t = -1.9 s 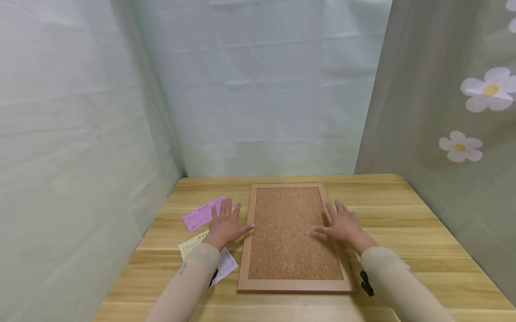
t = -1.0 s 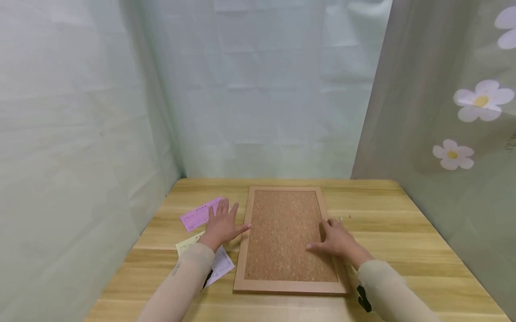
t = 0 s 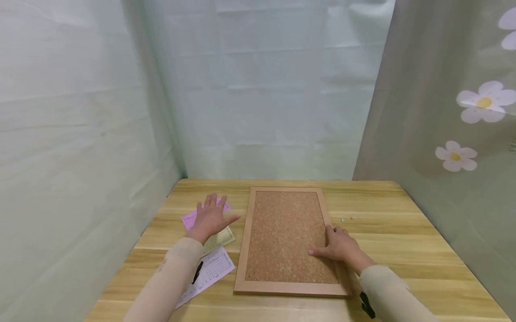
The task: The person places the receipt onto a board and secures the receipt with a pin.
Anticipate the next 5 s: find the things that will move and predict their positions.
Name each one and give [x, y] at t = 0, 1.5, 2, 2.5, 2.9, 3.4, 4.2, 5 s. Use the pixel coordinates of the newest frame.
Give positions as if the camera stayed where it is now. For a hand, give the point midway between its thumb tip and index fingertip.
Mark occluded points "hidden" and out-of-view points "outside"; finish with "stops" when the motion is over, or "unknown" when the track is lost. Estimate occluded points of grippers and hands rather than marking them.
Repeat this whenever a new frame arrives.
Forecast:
pink receipt: [194, 219] [194, 219] [194, 219] [194, 219] [207, 212] stops
left hand: [223, 206] [179, 202] [173, 211] [169, 217] [170, 219] [173, 221] [175, 224] [174, 218]

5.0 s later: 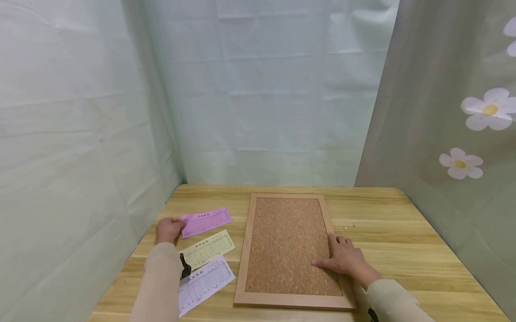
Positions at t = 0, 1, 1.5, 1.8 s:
pink receipt: [206, 221] [206, 213] [219, 201] [226, 199]
left hand: [173, 224] [177, 205] [189, 195] [194, 192]

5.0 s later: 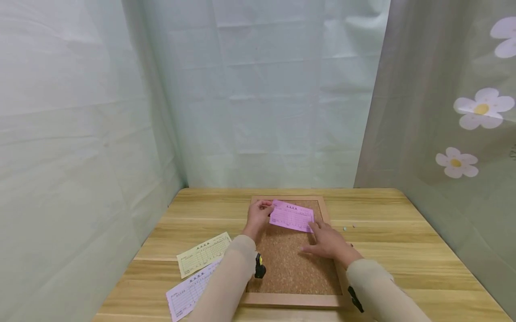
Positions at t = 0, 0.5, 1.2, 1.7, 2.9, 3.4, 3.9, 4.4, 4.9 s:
left hand: [264, 207] [265, 208] [264, 208] [261, 207] [259, 218] [261, 220] stops

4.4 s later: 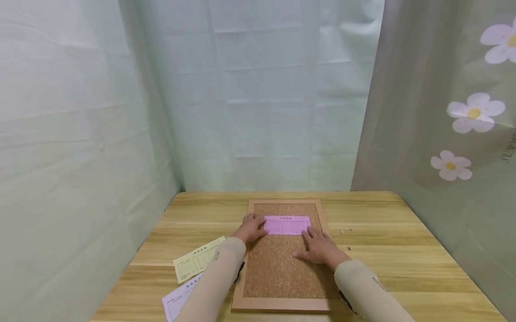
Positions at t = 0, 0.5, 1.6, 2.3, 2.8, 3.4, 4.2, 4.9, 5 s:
right hand: [290, 244] [290, 243] [293, 244] [294, 243] [297, 241] [302, 230] [314, 221] [331, 215] [333, 215]

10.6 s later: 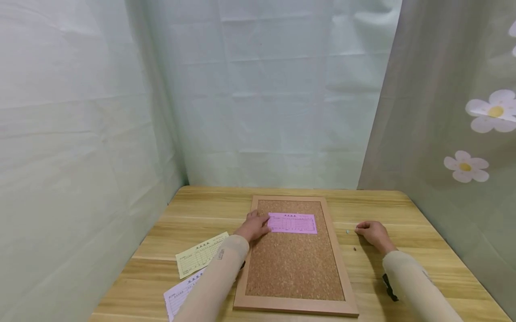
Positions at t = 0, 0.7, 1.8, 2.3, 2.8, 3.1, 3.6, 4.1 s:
small push pin: [356, 229] [356, 229] [352, 226] [347, 221] [343, 219] [337, 217] [330, 214] [322, 211]
right hand: [349, 230] [349, 230] [347, 226] [341, 222] [336, 219] [331, 217] [322, 215] [314, 212]

